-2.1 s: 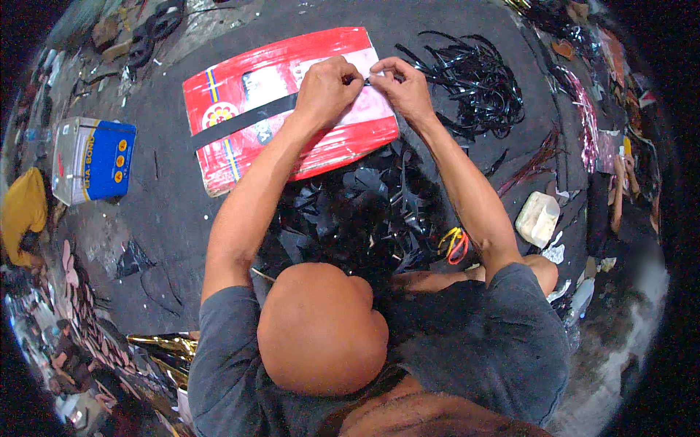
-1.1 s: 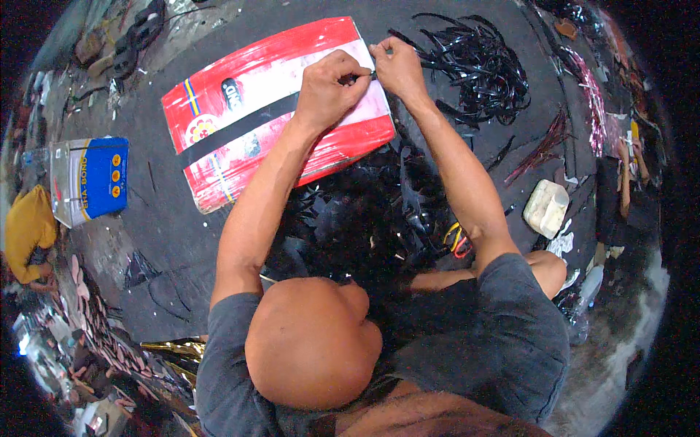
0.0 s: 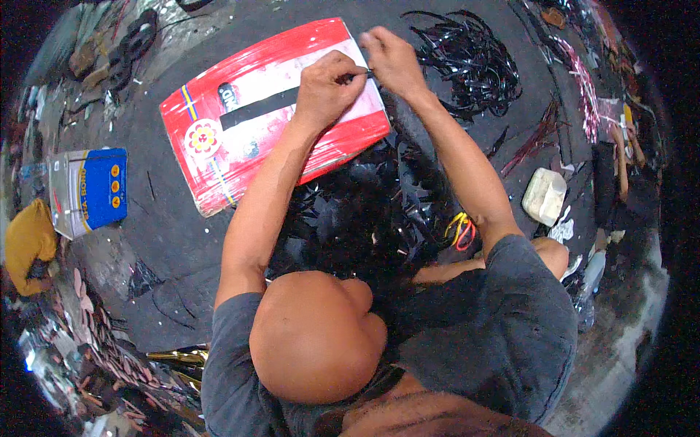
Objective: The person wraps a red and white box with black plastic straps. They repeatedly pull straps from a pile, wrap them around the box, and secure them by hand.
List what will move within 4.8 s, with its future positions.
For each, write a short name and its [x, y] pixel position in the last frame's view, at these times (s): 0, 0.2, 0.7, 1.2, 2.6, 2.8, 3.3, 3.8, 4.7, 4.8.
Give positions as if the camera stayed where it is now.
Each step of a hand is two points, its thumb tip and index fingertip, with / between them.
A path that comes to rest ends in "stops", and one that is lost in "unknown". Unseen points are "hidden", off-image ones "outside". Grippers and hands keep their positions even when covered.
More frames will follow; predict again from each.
black plastic strap: [291, 97] [294, 98] [391, 90] [394, 90] hidden hidden hidden hidden hidden hidden
black plastic strap: hidden hidden hidden hidden [508, 176] [629, 160] [405, 232] [277, 125] [258, 116] [258, 116]
left hand: [364, 76]/[363, 73] [366, 76]/[365, 74] [370, 84]/[373, 77] [361, 93]/[380, 80] [392, 215]/[413, 207] [367, 235]/[378, 226] [396, 247]/[407, 205] [149, 189]/[147, 201] [348, 87]/[342, 76] [350, 87]/[344, 77]
right hand: [373, 38]/[372, 43] [372, 48]/[374, 54] [405, 82]/[410, 87] [428, 88]/[434, 88] [617, 164]/[598, 159] unknown

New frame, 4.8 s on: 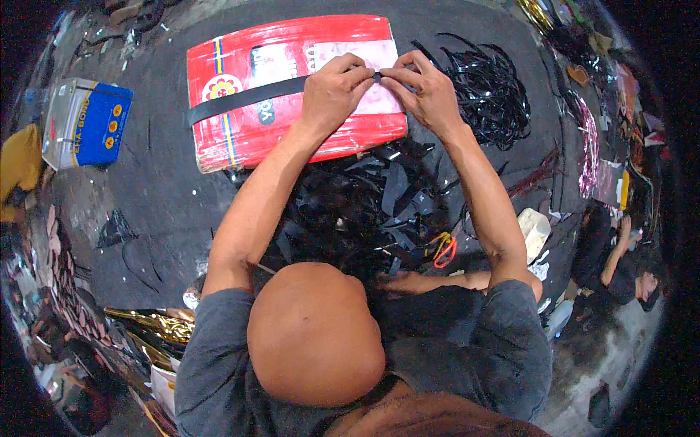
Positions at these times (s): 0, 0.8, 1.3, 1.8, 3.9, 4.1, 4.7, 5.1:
black plastic strap: [278, 88] [281, 87] [286, 85] [294, 90] [315, 82] [404, 88] [413, 91] [419, 96]
left hand: [374, 84]/[371, 73] [370, 78]/[365, 71] [375, 73]/[372, 69] [390, 77]/[388, 73] [392, 77]/[392, 74] [394, 79]/[393, 75] [395, 79]/[399, 77] [393, 85]/[400, 79]
right hand: [386, 85]/[386, 73] [385, 78]/[385, 70] [393, 71]/[400, 71] [401, 70]/[400, 78] [404, 68]/[403, 77] [414, 86]/[416, 92] [438, 97]/[442, 99] [448, 101]/[451, 104]

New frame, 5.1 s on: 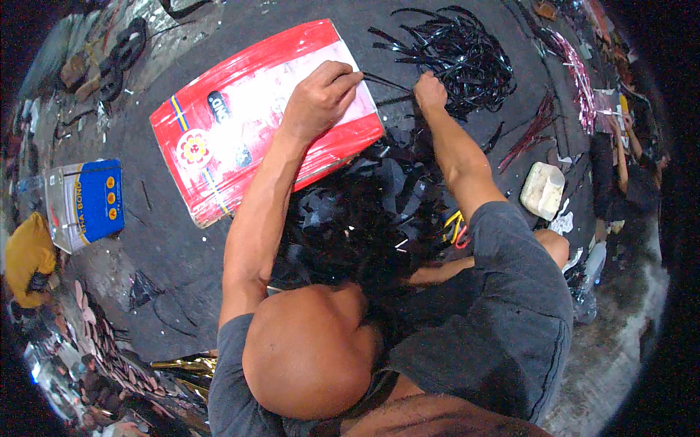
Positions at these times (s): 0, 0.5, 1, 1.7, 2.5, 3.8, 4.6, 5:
black plastic strap: [390, 84] [412, 97] hidden hidden hidden hidden hidden hidden
black plastic strap: hidden hidden hidden [326, 201] [235, 136] [238, 120] [234, 123] [241, 122]
left hand: [355, 85]/[360, 77] [355, 89]/[360, 79] [383, 106]/[387, 93] [216, 206]/[208, 229] [161, 188]/[157, 201] [328, 87]/[322, 76] [326, 80]/[322, 76] [329, 79]/[321, 78]
right hand: [424, 78]/[428, 80] [449, 88]/[453, 90] [429, 140]/[443, 144] [413, 206]/[414, 195] [326, 87]/[338, 91] [342, 86]/[335, 73] [341, 79]/[337, 67] [339, 72]/[341, 56]

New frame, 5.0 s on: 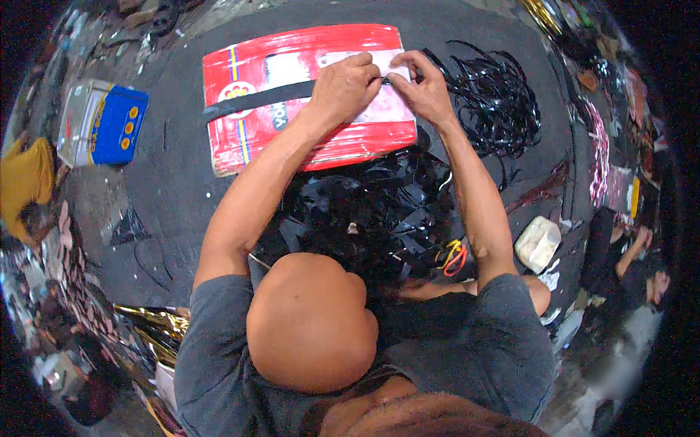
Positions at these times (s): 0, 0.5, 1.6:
black plastic strap: [287, 93] [300, 101] [297, 96]
left hand: [380, 81]/[373, 78] [396, 84]/[392, 81] [401, 86]/[399, 83]
right hand: [390, 78]/[396, 65] [406, 74]/[408, 84] [405, 83]/[410, 90]

